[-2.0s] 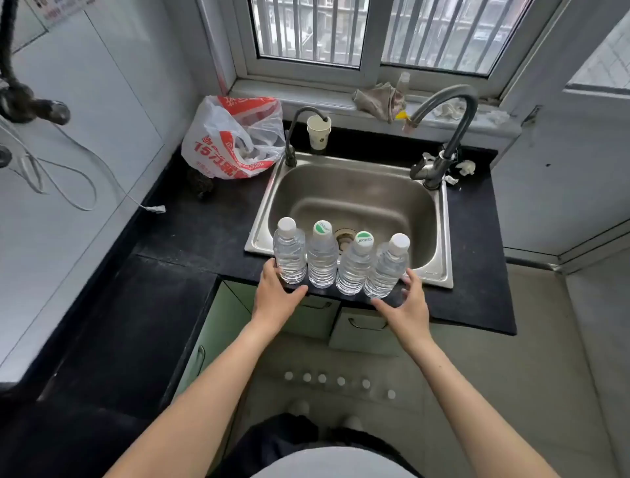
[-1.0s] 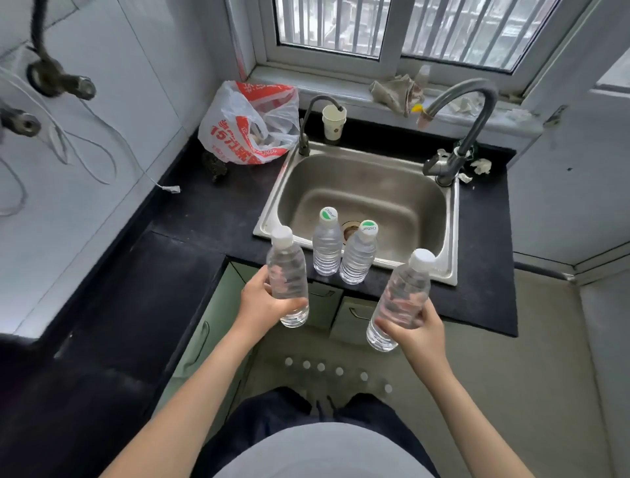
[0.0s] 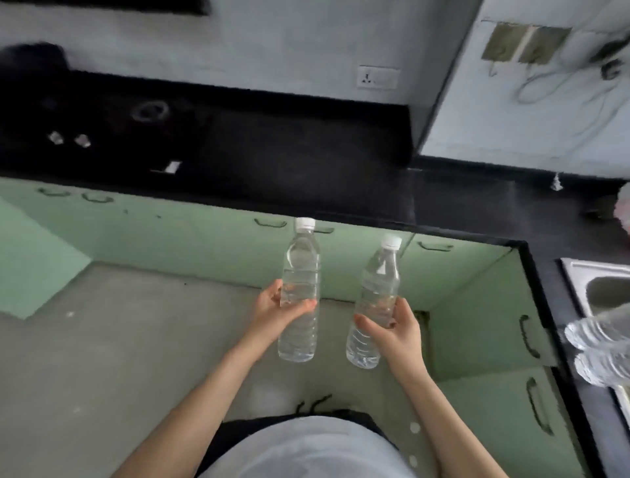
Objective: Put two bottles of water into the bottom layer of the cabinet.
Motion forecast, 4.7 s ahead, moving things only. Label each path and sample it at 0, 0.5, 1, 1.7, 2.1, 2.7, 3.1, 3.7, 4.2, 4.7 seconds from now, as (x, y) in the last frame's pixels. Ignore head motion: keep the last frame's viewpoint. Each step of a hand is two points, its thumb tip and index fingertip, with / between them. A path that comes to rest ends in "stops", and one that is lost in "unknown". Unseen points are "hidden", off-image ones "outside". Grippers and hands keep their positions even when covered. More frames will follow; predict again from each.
clear water bottle with white cap: (300, 292) outside outside outside outside outside outside outside (3, 231) (14, 230)
clear water bottle with white cap: (375, 303) (43, 361) outside outside outside outside outside outside (15, 235) (28, 234)
left hand: (315, 310)/(302, 297) outside outside outside outside outside outside outside (8, 233)/(10, 231) (19, 230)/(21, 233)
right hand: (357, 321)/(372, 306) (35, 393)/(56, 360) outside outside outside outside outside outside (11, 241)/(18, 235) (26, 234)/(30, 234)

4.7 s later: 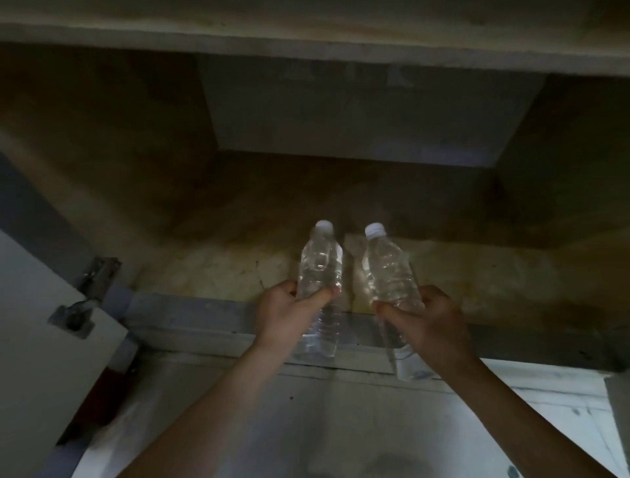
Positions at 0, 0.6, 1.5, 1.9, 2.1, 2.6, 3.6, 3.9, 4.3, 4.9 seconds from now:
clear water bottle with white cap: (320, 288) (304, 296) (310, 279) (304, 255) (304, 255) (312, 253) (312, 253) (312, 253) hidden hidden
clear water bottle with white cap: (396, 299) (384, 313) (352, 280) (343, 258) (343, 258) (350, 257) (350, 257) (350, 257) hidden hidden
left hand: (335, 286)/(324, 296) (305, 322)/(299, 293) (311, 328)/(297, 274) (303, 300)/(293, 252) (300, 303)/(292, 256) (287, 329)/(275, 300) unknown
right hand: (376, 302)/(390, 299) (388, 339)/(398, 312) (336, 326)/(352, 283) (328, 293)/(351, 254) (328, 293)/(354, 253) (346, 320)/(367, 289) unknown

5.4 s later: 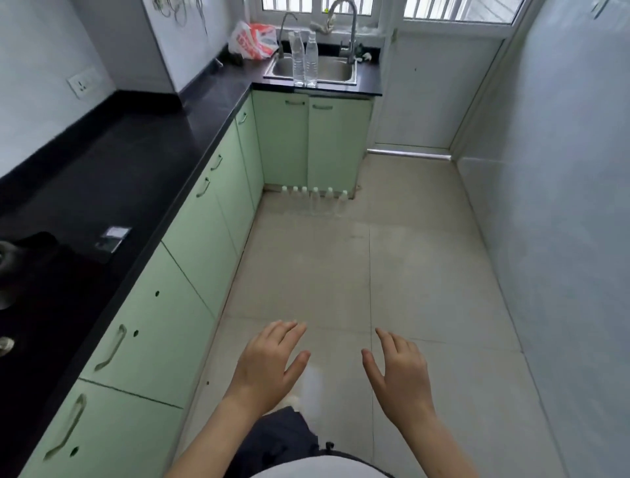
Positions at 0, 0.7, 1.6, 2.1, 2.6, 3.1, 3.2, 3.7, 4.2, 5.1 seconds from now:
clear water bottle with green-and-white cap: (298, 59) (298, 59) (298, 59) (298, 59) (296, 58) (293, 48) (289, 41) (263, 42) (255, 52) (408, 130)
clear water bottle with green-and-white cap: (311, 60) (311, 60) (311, 60) (311, 60) (310, 60) (309, 52) (306, 43) (279, 41) (263, 45) (369, 123)
left hand: (305, 349)/(303, 329) (307, 162)/(304, 162) (285, 63)/(282, 69) (295, 60)/(288, 66) (301, 71)/(293, 66) (300, 62)/(294, 57) (297, 56)/(291, 51) (268, 55)/(265, 54) (261, 63)/(255, 67) (399, 141)/(404, 145)
right hand: (366, 351)/(376, 338) (345, 164)/(351, 168) (315, 74)/(321, 79) (316, 68)/(320, 71) (307, 73)/(310, 66) (306, 65)/(309, 59) (303, 58)/(306, 49) (278, 51)/(278, 53) (267, 57)/(265, 59) (373, 136)/(365, 140)

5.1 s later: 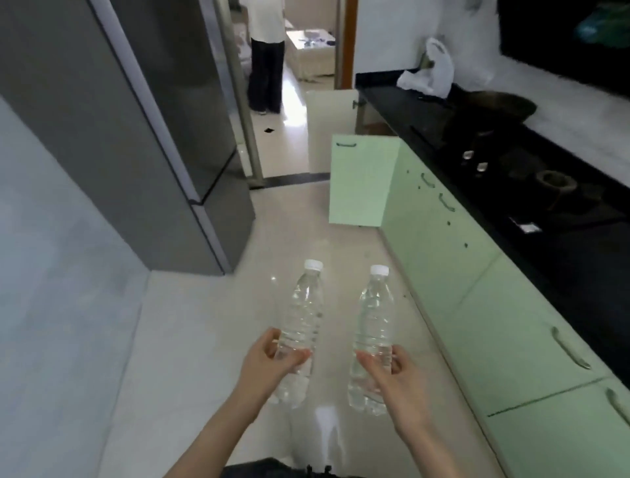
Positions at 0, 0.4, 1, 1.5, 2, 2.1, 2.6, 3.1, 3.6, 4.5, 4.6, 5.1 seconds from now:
clear water bottle with green-and-white cap: (299, 334) (196, 268) (212, 163) (248, 120) (285, 87) (294, 79) (322, 71) (338, 94) (351, 155) (366, 185) (367, 186) (364, 181)
clear water bottle with green-and-white cap: (372, 340) (260, 263) (260, 165) (280, 128) (309, 100) (317, 93) (337, 83) (347, 104) (357, 168) (369, 193) stops
left hand: (309, 355)/(299, 347) (212, 288)/(206, 287) (222, 182)/(216, 187) (254, 136)/(251, 138) (289, 100)/(286, 105) (296, 89)/(294, 99) (321, 84)/(321, 86) (334, 104)/(333, 107) (348, 164)/(347, 164) (367, 192)/(366, 192) (366, 192)/(368, 192) (359, 191)/(365, 186)
right hand: (357, 359)/(367, 353) (257, 283)/(266, 279) (258, 181)/(264, 183) (278, 141)/(284, 144) (305, 110)/(310, 113) (313, 103)/(317, 107) (333, 91)/(338, 94) (341, 111)/(344, 114) (352, 172)/(355, 176) (368, 196)/(369, 199) (368, 196)/(367, 198) (364, 194)/(371, 194)

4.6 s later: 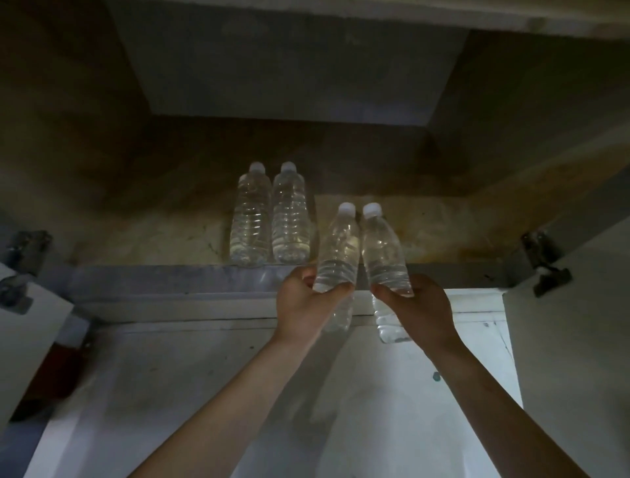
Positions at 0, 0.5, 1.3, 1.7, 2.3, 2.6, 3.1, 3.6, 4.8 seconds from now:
clear water bottle with green-and-white cap: (338, 267) (334, 268) (325, 223) (325, 218) (326, 213) (335, 195) (335, 195) hidden hidden
clear water bottle with green-and-white cap: (386, 273) (375, 273) (362, 230) (362, 224) (360, 214) (371, 205) (371, 205) hidden hidden
left hand: (354, 285)/(339, 278) (346, 318)/(329, 275) (340, 255)/(315, 221) (326, 258)/(311, 224) (325, 252)/(311, 224) (310, 284)/(302, 266) unknown
right hand: (374, 283)/(385, 297) (370, 303)/(386, 270) (359, 249)/(369, 227) (354, 259)/(370, 229) (356, 246)/(370, 220) (369, 278)/(385, 257) unknown

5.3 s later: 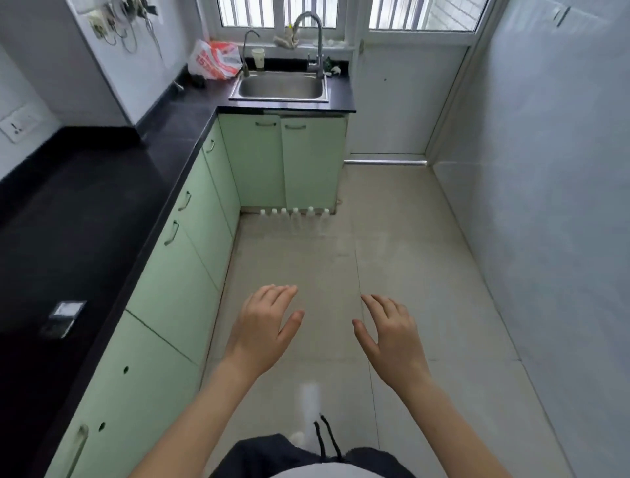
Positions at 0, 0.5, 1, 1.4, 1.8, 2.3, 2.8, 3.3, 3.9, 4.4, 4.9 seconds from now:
clear water bottle with white cap: (310, 221) (310, 221) (310, 221) (310, 221) (310, 221) (310, 221) (310, 221) (309, 224) (308, 127) (293, 87) (285, 69)
clear water bottle with white cap: (325, 222) (325, 222) (325, 222) (325, 222) (325, 222) (325, 222) (325, 222) (327, 222) (334, 127) (324, 90) (306, 68)
left hand: (298, 308)/(291, 293) (301, 202)/(297, 204) (300, 131)/(296, 137) (300, 144)/(296, 151) (309, 192)/(305, 195) (308, 237)/(305, 238) (315, 227)/(306, 217) (314, 231)/(308, 226) (315, 139)/(308, 134) (301, 96)/(294, 97) (293, 77)/(286, 78)
right hand: (358, 319)/(364, 300) (341, 202)/(346, 201) (331, 137)/(335, 139) (324, 145)/(328, 147) (328, 193)/(331, 193) (325, 238)/(328, 237) (320, 229)/(325, 219) (320, 228)/(326, 224) (327, 135)/(334, 134) (314, 88)/(328, 98) (304, 77)/(304, 74)

